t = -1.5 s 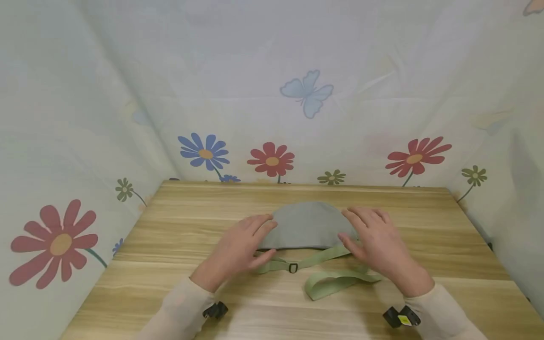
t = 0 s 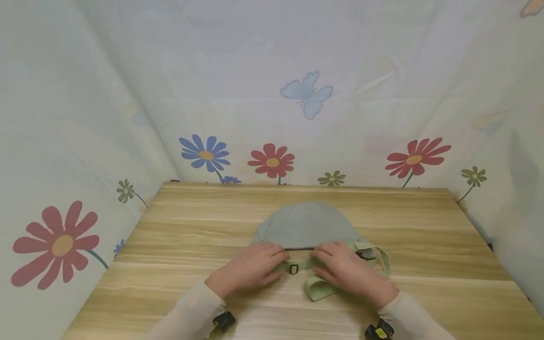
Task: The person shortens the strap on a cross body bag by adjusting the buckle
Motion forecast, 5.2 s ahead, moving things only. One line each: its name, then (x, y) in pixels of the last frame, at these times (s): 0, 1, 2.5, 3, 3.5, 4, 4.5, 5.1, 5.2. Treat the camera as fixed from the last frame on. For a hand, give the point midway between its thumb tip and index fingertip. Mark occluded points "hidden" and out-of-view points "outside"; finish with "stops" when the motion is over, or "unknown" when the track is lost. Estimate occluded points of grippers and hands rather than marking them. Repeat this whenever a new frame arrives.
left hand: (282, 262) (280, 253) (287, 249) (287, 246) (286, 244) (285, 245) (291, 249) (284, 245) (284, 245)
right hand: (306, 259) (306, 255) (302, 248) (298, 248) (295, 246) (300, 246) (292, 249) (304, 247) (303, 246)

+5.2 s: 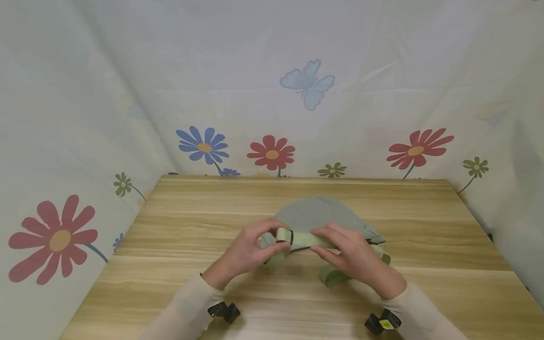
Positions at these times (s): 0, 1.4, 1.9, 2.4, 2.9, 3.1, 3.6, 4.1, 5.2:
left hand: (285, 239) (287, 238) (287, 241) (293, 244) (293, 246) (291, 246) (289, 246) (282, 245) (244, 249)

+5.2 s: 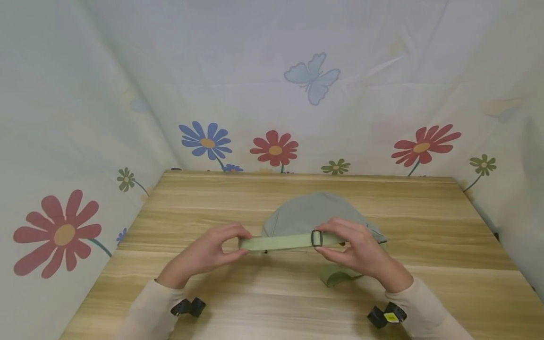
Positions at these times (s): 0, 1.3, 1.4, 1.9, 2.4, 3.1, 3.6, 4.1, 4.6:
left hand: (246, 245) (292, 241) stops

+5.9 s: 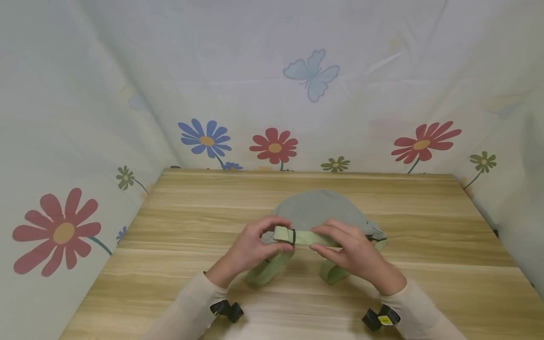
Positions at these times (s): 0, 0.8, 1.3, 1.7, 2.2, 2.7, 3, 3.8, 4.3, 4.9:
left hand: (287, 237) (289, 240) (291, 244) (294, 245) (294, 244) (282, 240) (270, 242) (260, 240) (287, 240) (287, 237)

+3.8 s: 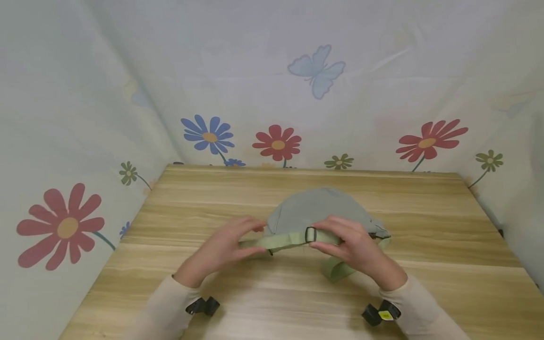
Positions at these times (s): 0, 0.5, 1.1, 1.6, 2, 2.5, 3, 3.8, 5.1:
left hand: (263, 237) (290, 238) (290, 235) (292, 236) (295, 238) (289, 233) stops

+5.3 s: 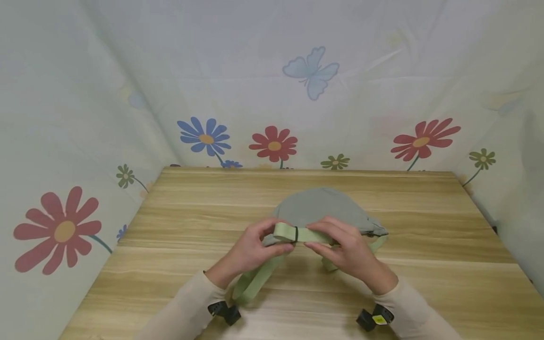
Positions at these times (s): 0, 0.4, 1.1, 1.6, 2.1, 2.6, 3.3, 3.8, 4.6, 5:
left hand: (287, 236) (291, 238) (291, 243) (286, 240) (272, 242) (249, 245) (295, 237) (286, 238) (289, 239) (282, 234)

